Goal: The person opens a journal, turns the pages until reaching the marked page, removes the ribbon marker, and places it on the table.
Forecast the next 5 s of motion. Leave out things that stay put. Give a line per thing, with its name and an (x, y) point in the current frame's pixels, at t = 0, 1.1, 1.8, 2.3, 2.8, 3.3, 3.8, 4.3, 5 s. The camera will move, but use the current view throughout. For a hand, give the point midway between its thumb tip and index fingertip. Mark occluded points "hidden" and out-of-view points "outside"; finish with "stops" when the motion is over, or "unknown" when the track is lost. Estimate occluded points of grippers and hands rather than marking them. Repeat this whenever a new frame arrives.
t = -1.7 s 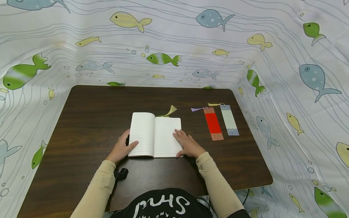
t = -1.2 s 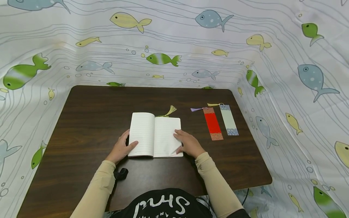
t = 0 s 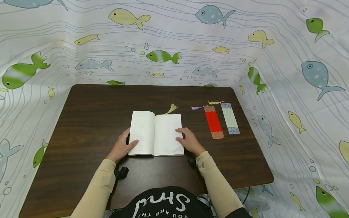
right hand: (172, 136) (172, 134) (172, 133) (173, 127) (175, 124) (169, 124) (172, 127) (167, 132) (150, 152)

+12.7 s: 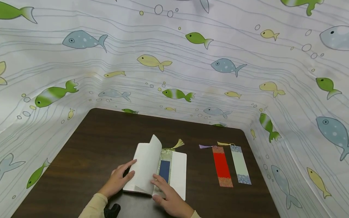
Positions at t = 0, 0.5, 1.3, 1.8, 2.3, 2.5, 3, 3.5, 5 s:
blue bookmark with green border and tassel: (165, 169) (165, 169) (165, 170) (173, 167) (182, 169) (188, 168) (209, 170) stops
right hand: (148, 190) (143, 196) (158, 181) (172, 179) (187, 181) (193, 179) (213, 183) (210, 180) (173, 176)

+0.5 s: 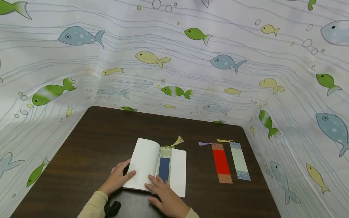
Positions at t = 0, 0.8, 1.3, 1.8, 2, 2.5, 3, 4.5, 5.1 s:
blue bookmark with green border and tassel: (164, 168) (164, 168) (173, 165) (182, 167) (188, 165) (209, 167) stops
right hand: (142, 194) (158, 179) (172, 176) (187, 178) (193, 176) (212, 180) (210, 177) (173, 174) (143, 191)

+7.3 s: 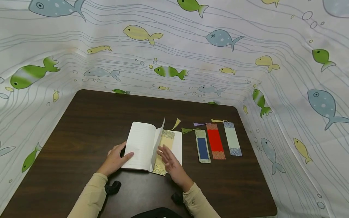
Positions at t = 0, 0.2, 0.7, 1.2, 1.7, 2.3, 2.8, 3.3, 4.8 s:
journal with brown cover and white pages: (153, 149) (154, 148) (153, 148) (153, 148) (154, 149) (153, 152) (150, 155) (144, 155) (139, 155)
pale yellow bookmark with yellow tassel: (165, 150) (165, 150) (165, 150) (165, 150) (164, 151) (163, 155) (164, 157) (171, 155) hidden
left hand: (126, 148) (124, 145) (124, 146) (126, 147) (127, 148) (124, 151) (120, 152) (114, 154) (107, 154)
right hand: (161, 153) (144, 166) (136, 174) (140, 169) (155, 162) (157, 167) (159, 169) (165, 166) unknown

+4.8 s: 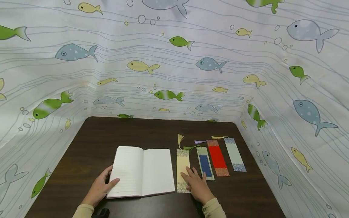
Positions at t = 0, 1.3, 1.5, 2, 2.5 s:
journal with brown cover and white pages: (142, 173) (144, 170) (147, 169) (158, 168) (159, 169)
left hand: (112, 173) (119, 165) (130, 159) (164, 167) (164, 179)

